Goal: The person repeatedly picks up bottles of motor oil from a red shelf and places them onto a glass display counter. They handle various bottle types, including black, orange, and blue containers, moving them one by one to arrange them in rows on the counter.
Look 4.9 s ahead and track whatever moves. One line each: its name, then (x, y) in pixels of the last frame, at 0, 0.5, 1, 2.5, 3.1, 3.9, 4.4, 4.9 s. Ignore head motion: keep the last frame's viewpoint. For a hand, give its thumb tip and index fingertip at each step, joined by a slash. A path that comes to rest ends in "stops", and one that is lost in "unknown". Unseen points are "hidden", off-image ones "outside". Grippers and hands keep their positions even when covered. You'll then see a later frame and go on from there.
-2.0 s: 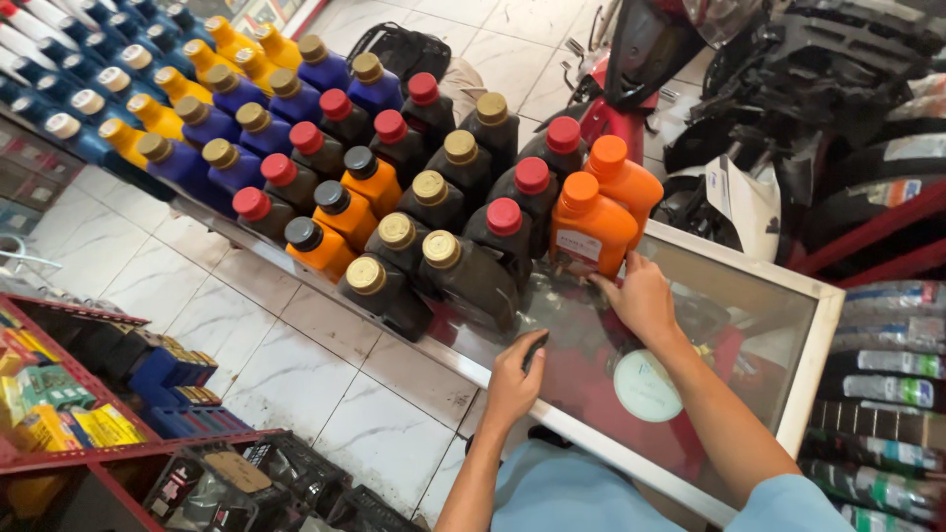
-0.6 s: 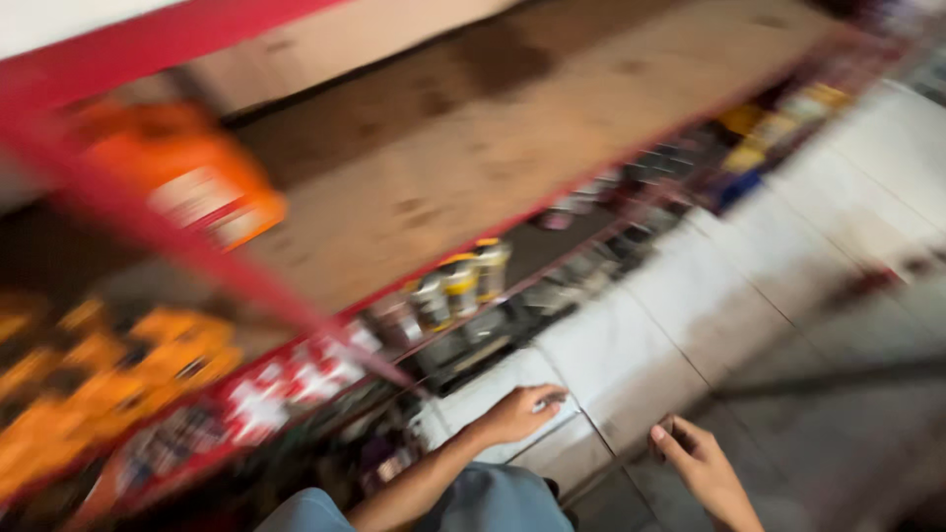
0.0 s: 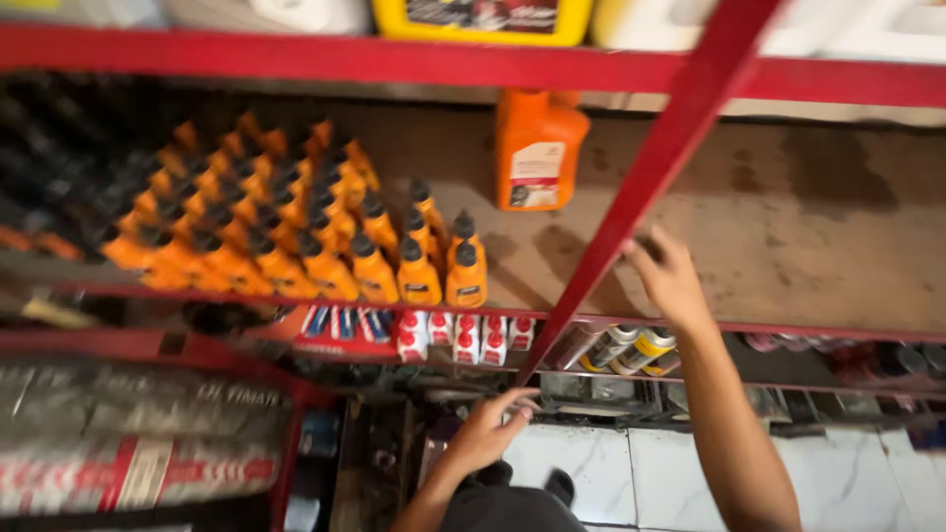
orange motor oil bottle with white label: (537, 155) (523, 37) (615, 56) outside outside outside outside outside
left hand: (530, 412)/(538, 391) (522, 324)/(522, 306) (570, 304)/(575, 287) outside outside outside outside outside
right hand: (627, 247)/(625, 250) (538, 62)/(562, 5) (622, 76)/(630, 56) outside outside outside outside outside

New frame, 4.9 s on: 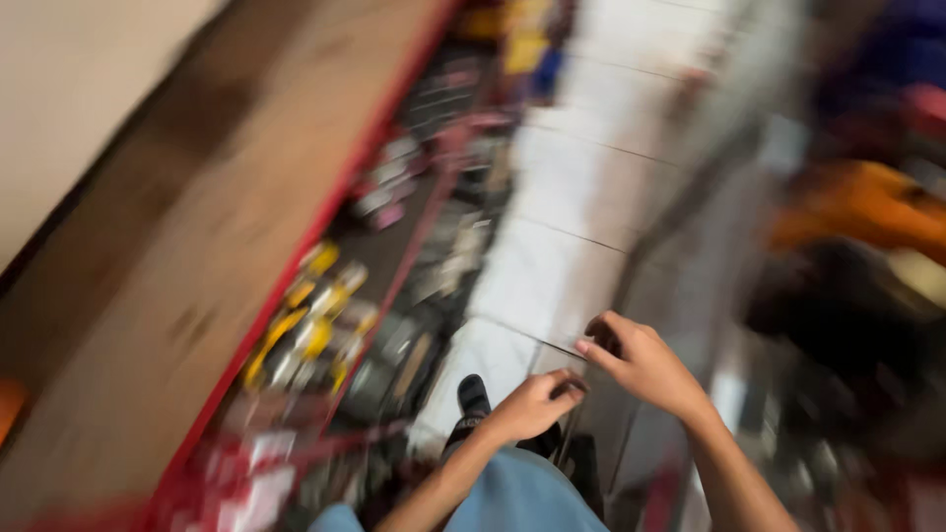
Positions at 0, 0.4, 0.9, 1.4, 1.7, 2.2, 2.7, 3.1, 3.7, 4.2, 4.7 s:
orange motor oil bottle with white label: (9, 406) (9, 406) (9, 406) outside outside (227, 285) (483, 309) (581, 376) outside outside outside
left hand: (578, 394)/(582, 390) (385, 385)/(391, 380) (197, 502)/(199, 484) (203, 485)/(204, 469) (213, 463)/(215, 447) (336, 400)/(301, 372) (482, 355)/(475, 326) (564, 390)/(572, 360) outside outside outside/(814, 521)
right hand: (580, 345)/(591, 344) (373, 349)/(373, 338) (107, 338)/(97, 296) outside (7, 282)/outside (263, 249)/(264, 237) (497, 291)/(498, 280) (585, 385)/(613, 337) outside outside outside

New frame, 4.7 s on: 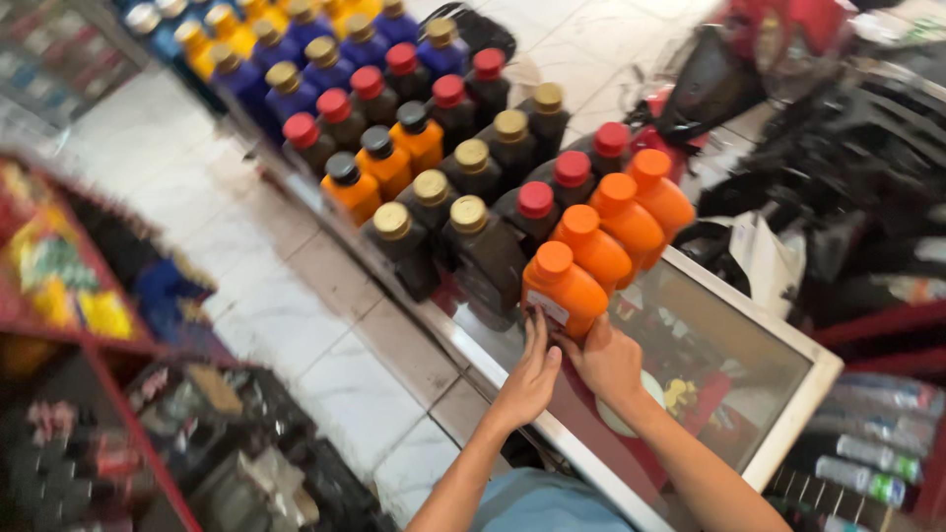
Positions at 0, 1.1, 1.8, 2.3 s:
left hand: (554, 348)/(534, 309) outside outside outside
right hand: (558, 341)/(591, 324) outside outside outside

